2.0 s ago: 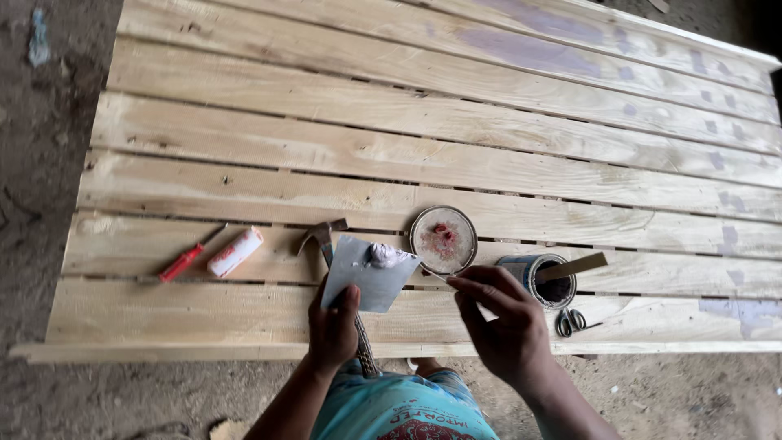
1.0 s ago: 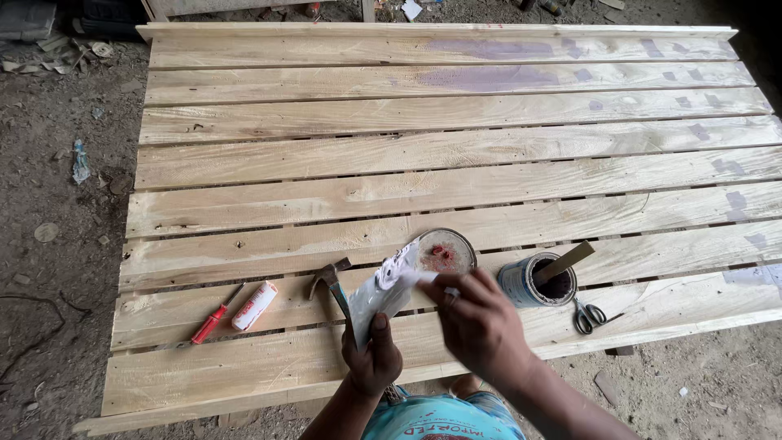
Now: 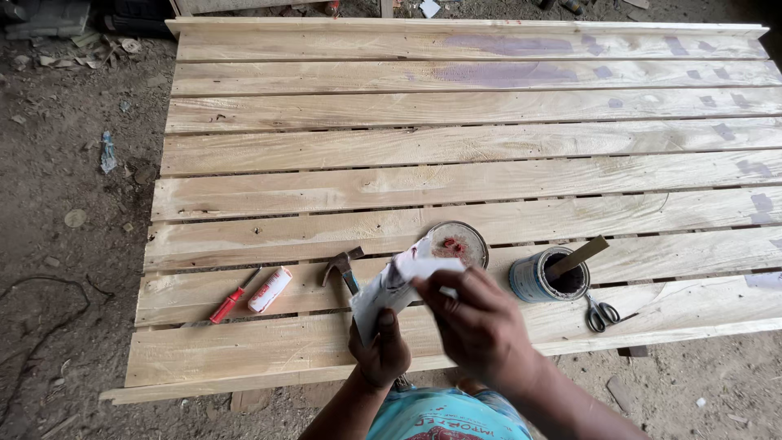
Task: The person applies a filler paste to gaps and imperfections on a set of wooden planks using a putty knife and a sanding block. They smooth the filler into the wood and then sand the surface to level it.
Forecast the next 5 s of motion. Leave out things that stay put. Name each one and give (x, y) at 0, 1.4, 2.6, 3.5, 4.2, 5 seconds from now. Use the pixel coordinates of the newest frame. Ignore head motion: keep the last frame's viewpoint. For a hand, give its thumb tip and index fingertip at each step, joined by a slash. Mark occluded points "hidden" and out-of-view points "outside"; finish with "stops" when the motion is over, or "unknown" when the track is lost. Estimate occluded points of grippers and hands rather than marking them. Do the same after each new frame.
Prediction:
large square metal putty plate: (389, 291) (384, 279) outside outside outside outside
small metal putty scraper: (430, 270) (425, 288) outside outside outside outside
left hand: (387, 316)/(381, 297) (383, 313)/(383, 295) outside outside outside outside
right hand: (435, 301)/(416, 279) (431, 326)/(407, 300) outside outside outside outside

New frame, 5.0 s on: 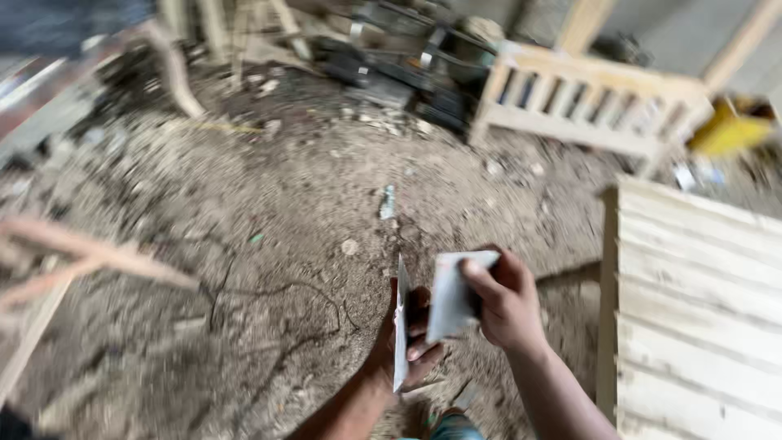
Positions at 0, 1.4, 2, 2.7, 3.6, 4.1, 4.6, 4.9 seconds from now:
large square metal putty plate: (401, 321) (543, 90) (540, 133) (689, 146) (722, 222) (775, 224) outside (778, 203)
small metal putty scraper: (458, 291) (570, 101) (593, 148) (660, 171) (699, 253) (707, 256) outside outside
left hand: (398, 289)/(409, 320) (535, 71)/(540, 81) (558, 120)/(562, 134) (681, 132)/(697, 144) (733, 208)/(738, 224) (778, 212)/outside outside (781, 192)/(777, 198)
right hand: (471, 269)/(464, 267) (569, 117)/(584, 102) (597, 142)/(609, 160) (630, 170)/(653, 158) (750, 244)/(740, 274) (747, 265)/(746, 279) outside outside

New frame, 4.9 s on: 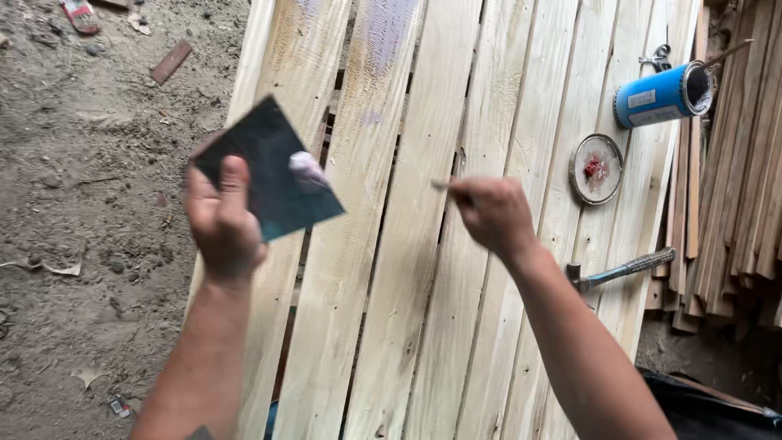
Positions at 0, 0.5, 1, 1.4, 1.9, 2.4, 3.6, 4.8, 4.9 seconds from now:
large square metal putty plate: (266, 170) (206, 148) (215, 160) (230, 151) (232, 146) (233, 138) (479, 216) (390, 149) (390, 155)
small metal putty scraper: (447, 186) (435, 155) (480, 146) (500, 157) (509, 154) (523, 162) (598, 249) (525, 144) (528, 153)
left hand: (233, 162)/(239, 152) (155, 134)/(176, 109) (169, 155)/(192, 122) (188, 149)/(208, 119) (191, 151)/(214, 121) (196, 142)/(215, 112) (458, 206)/(461, 187) (374, 146)/(375, 135) (375, 145)/(377, 135)
right hand: (450, 188)/(439, 187) (451, 151)/(436, 155) (492, 147)/(473, 144) (507, 169)/(497, 158) (498, 171)/(492, 169) (518, 187)/(510, 184) (582, 263)/(585, 242) (516, 174)/(507, 166) (522, 180)/(511, 175)

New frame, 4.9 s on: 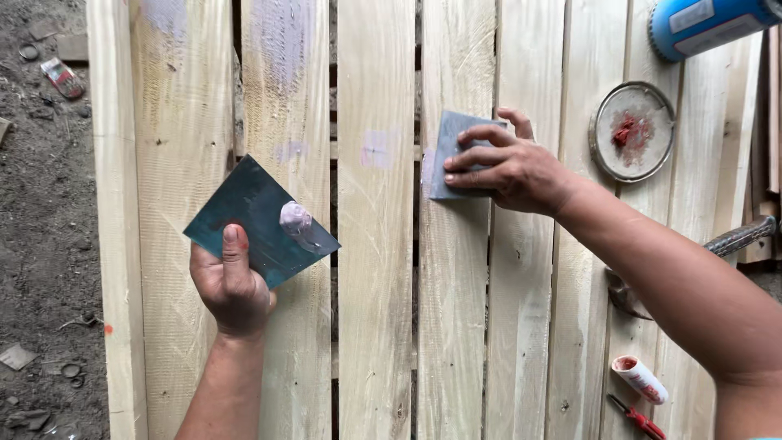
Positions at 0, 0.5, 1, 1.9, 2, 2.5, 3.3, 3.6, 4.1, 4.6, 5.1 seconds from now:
large square metal putty plate: (260, 222) (261, 224) (267, 275) outside outside outside (20, 318) (2, 321) outside outside outside
small metal putty scraper: (466, 156) (477, 177) (446, 214) outside outside (275, 403) (153, 170) (152, 153) (174, 203) outside outside
left hand: (229, 222)/(239, 202) (233, 226)/(242, 207) (228, 275)/(241, 240) outside outside outside outside/(7, 300) outside outside outside outside
right hand: (467, 190)/(448, 190) (486, 200)/(455, 181) (468, 228)/(450, 215) outside outside (307, 433)/(271, 398) (169, 177)/(156, 160) (165, 168)/(146, 135) (191, 207)/(181, 197) outside outside

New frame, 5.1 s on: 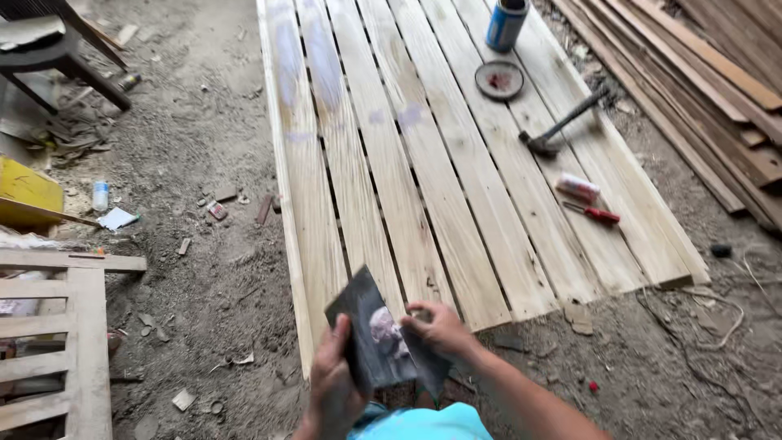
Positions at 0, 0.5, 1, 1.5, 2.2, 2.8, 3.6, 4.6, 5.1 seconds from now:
large square metal putty plate: (371, 330) (369, 306) (180, 290) (194, 302) (196, 306) (212, 327) (247, 275) (140, 421) outside
small metal putty scraper: (426, 358) (426, 307) (375, 246) (352, 224) (298, 199) (323, 206) (307, 249) (350, 331) (301, 303)
left hand: (339, 326)/(360, 314) (349, 294)/(361, 285) (154, 294)/(161, 285) (171, 305)/(182, 297) (179, 310)/(187, 304) (191, 334)/(200, 328) (226, 292)/(236, 285) outside/(112, 423) outside
right hand: (407, 320)/(410, 311) (427, 338)/(407, 335) (377, 245)/(364, 235) (359, 225)/(351, 224) (309, 211)/(293, 219) (334, 219)/(318, 222) (327, 257)/(309, 237) (358, 320)/(347, 310) (306, 314)/(306, 309)

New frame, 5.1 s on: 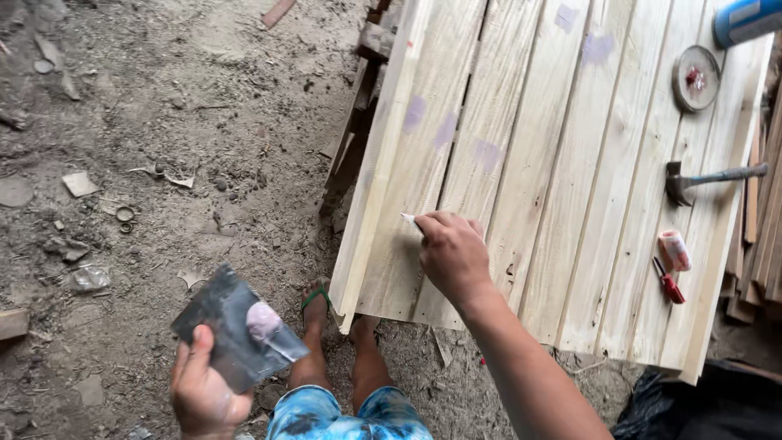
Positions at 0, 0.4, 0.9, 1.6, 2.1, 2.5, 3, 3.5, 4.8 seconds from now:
large square metal putty plate: (238, 329) (243, 346) (257, 377) outside (416, 405) (456, 395) (444, 337) (342, 372) (291, 349)
small metal putty scraper: (415, 224) (425, 227) (383, 300) (434, 317) (534, 374) (571, 409) (503, 385) (474, 289) (457, 337)
left hand: (198, 334)/(208, 307) (204, 351)/(215, 323) (215, 399)/(221, 370) outside outside/(397, 414) (427, 416)/(428, 384) (414, 332)/(418, 342) (311, 387)/(319, 372) (250, 360)/(263, 341)
right hand: (421, 240)/(417, 232) (425, 229)/(424, 225) (389, 297)/(369, 296) (437, 318)/(425, 322) (549, 380)/(533, 367) (584, 402)/(564, 412) (521, 383)/(496, 380) (475, 307)/(460, 304) (455, 359)/(440, 350)

